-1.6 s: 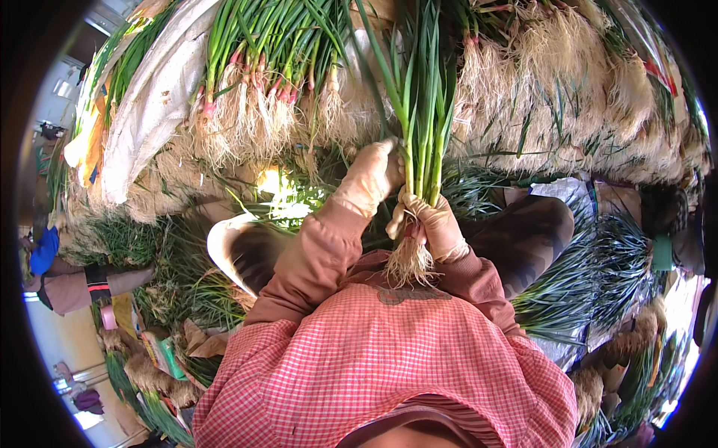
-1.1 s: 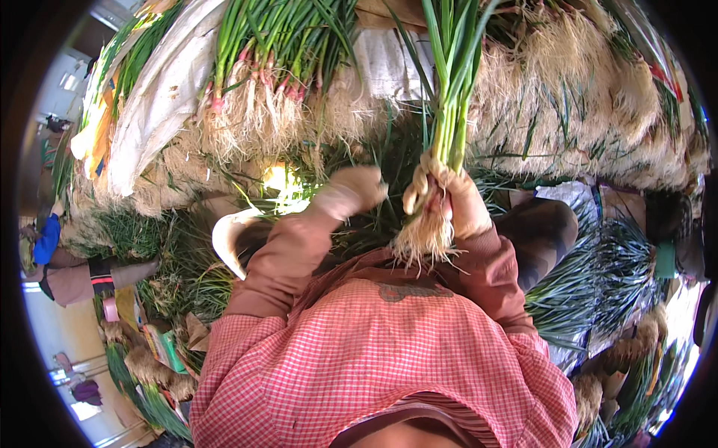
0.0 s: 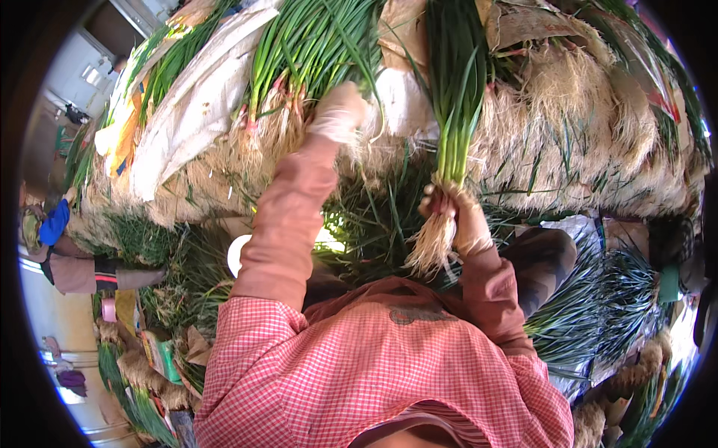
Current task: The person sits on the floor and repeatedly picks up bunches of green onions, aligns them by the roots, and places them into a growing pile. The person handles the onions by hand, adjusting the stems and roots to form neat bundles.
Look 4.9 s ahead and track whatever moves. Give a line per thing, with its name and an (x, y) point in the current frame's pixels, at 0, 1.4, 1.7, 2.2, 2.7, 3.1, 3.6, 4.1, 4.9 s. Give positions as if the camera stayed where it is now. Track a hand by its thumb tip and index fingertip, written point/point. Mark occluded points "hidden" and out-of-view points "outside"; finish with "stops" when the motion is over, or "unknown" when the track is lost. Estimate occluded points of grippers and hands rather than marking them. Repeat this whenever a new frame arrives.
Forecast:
bunch of green onions: (454, 140) (450, 193) (453, 194) (515, 145) (452, 146) (450, 164) (445, 183) (449, 185) (446, 162)
left hand: (362, 95)/(351, 101) (425, 193)/(441, 200) (419, 184)/(427, 192) (351, 187)/(348, 190) (349, 107)/(334, 114) (292, 53)/(281, 56) (420, 206)/(422, 207) (410, 200)/(420, 206) (375, 143)/(365, 135)
right hand: (450, 181)/(436, 180) (457, 238)/(446, 234) (467, 240)/(456, 238) (517, 204)/(495, 166) (435, 192)/(418, 192) (428, 212)/(420, 201) (431, 236)/(426, 223) (441, 249)/(433, 233) (442, 213)/(420, 198)

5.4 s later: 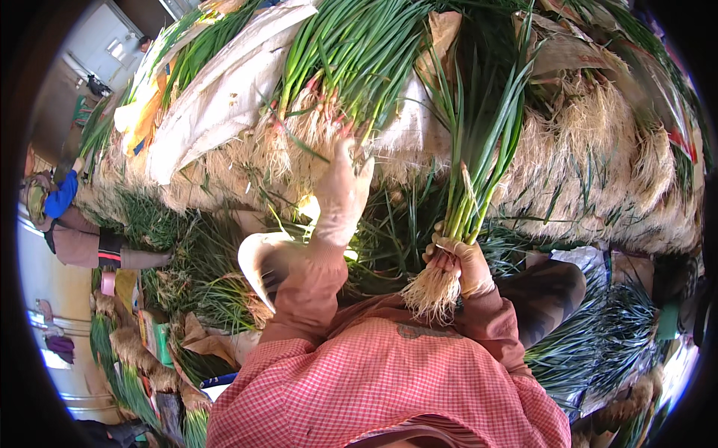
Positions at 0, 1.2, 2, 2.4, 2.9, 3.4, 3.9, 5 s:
bunch of green onions: (472, 185) (493, 183) (459, 199) (465, 185) (480, 173) (487, 188) (465, 203) (471, 201)
left hand: (373, 158)/(353, 142) (299, 90)/(280, 90) (432, 204)/(449, 224) (443, 209)/(434, 228) (351, 95)/(338, 92) (327, 115)/(334, 120) (448, 224)/(453, 223) (456, 231)/(455, 233)
right hand: (441, 238)/(439, 227) (491, 241)/(464, 212) (459, 263)/(449, 252) (467, 274)/(464, 267) (483, 242)/(451, 216) (483, 249)/(461, 230) (453, 255)/(445, 241) (459, 267)/(454, 251)

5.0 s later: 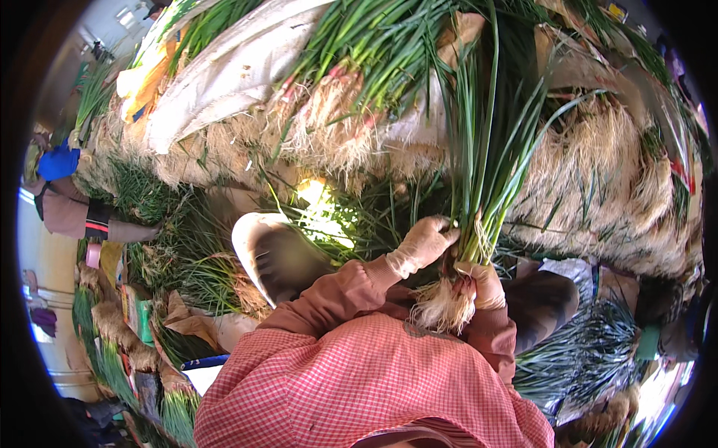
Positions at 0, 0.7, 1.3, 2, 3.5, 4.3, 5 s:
bunch of green onions: (478, 202) (490, 202) (504, 198) (488, 182) (460, 175) (480, 182) (467, 191)
thin green onion stalk: hidden hidden (429, 217) (137, 210) hidden hidden hidden
left hand: (460, 230)/(458, 232) (389, 105)/(367, 93) (409, 234)/(398, 231) (168, 237)/(165, 236) (436, 191)/(439, 196) (358, 54)/(349, 59) (430, 209)/(424, 199)
right hand: (460, 266)/(456, 250) (466, 267)/(466, 249) (490, 259)/(481, 238) (462, 234)/(449, 226) (440, 241)/(436, 223) (471, 238)/(446, 211) (444, 239)/(437, 224)

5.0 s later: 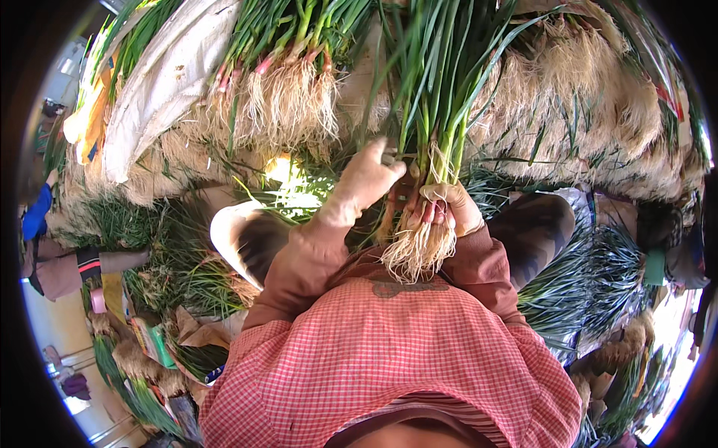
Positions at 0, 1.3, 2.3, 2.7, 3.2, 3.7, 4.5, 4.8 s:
bunch of green onions: (439, 134) (442, 148) (457, 149) (511, 133) (465, 164) (448, 162) (437, 151) (438, 115)
single green onion: hidden hidden (389, 84) (373, 215) (331, 112) (395, 130) hidden hidden
left hand: (403, 160)/(395, 152) (286, 156)/(296, 150) (337, 143)/(360, 125) (318, 225)/(322, 216) (339, 145)/(335, 136) (408, 159)/(405, 152) (402, 161)/(406, 176) (411, 189)/(416, 199)
right hand: (424, 191)/(414, 176) (416, 204)/(415, 192) (439, 207)/(435, 192) (535, 185)/(501, 139) (470, 222)/(438, 191) (435, 221)/(425, 200) (441, 224)/(428, 206) (454, 192)/(412, 160)

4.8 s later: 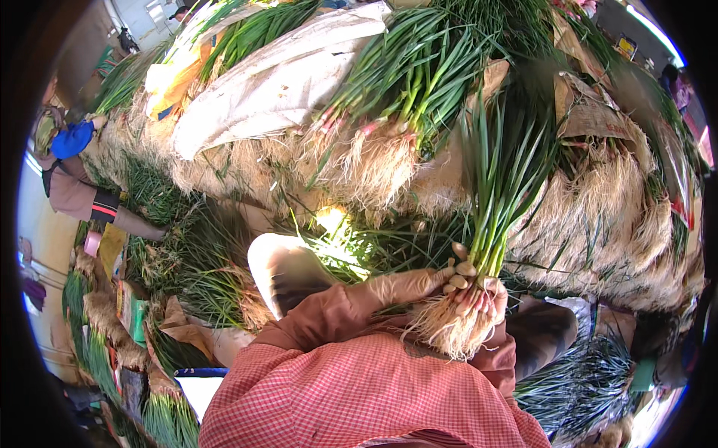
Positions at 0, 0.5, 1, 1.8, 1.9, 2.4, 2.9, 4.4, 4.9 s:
bunch of green onions: (492, 218) (507, 216) (497, 232) (500, 251) (498, 251) (499, 247) (494, 232) (500, 216) (493, 226)
left hand: (451, 273)/(449, 282) (408, 111)/(395, 106) (472, 246)/(476, 246) (458, 260)/(459, 257) (452, 279)/(452, 276) (435, 290)/(439, 298) (443, 231)/(433, 224) (394, 99)/(389, 102) (465, 235)/(472, 235)
right hand: (490, 282)/(461, 249) (496, 275)/(472, 247) (485, 284)/(470, 267) (501, 298)/(487, 284) (500, 296)/(485, 281) (494, 288)/(482, 274) (489, 280)/(471, 260) (492, 280)/(467, 248) (482, 285)/(471, 269)

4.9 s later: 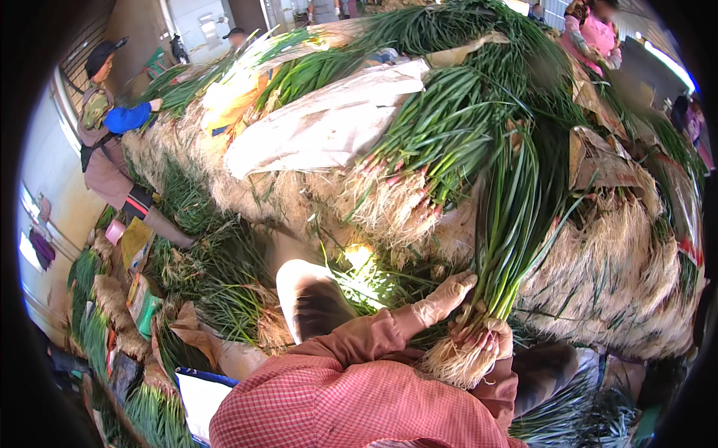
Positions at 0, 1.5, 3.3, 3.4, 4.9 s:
bunch of green onions: (503, 269) (527, 278) (510, 296) stops
single green onion: hidden (462, 144) (492, 273) (493, 274) (507, 290)
left hand: (478, 277)/(485, 279) (434, 160)/(434, 151) (485, 279)/(486, 282) (487, 281)/(491, 285) (463, 334)/(446, 322)
right hand: (489, 321)/(480, 307) (522, 324)/(497, 293) (505, 326)/(487, 304) (507, 327)/(488, 304) (528, 331)/(506, 305)

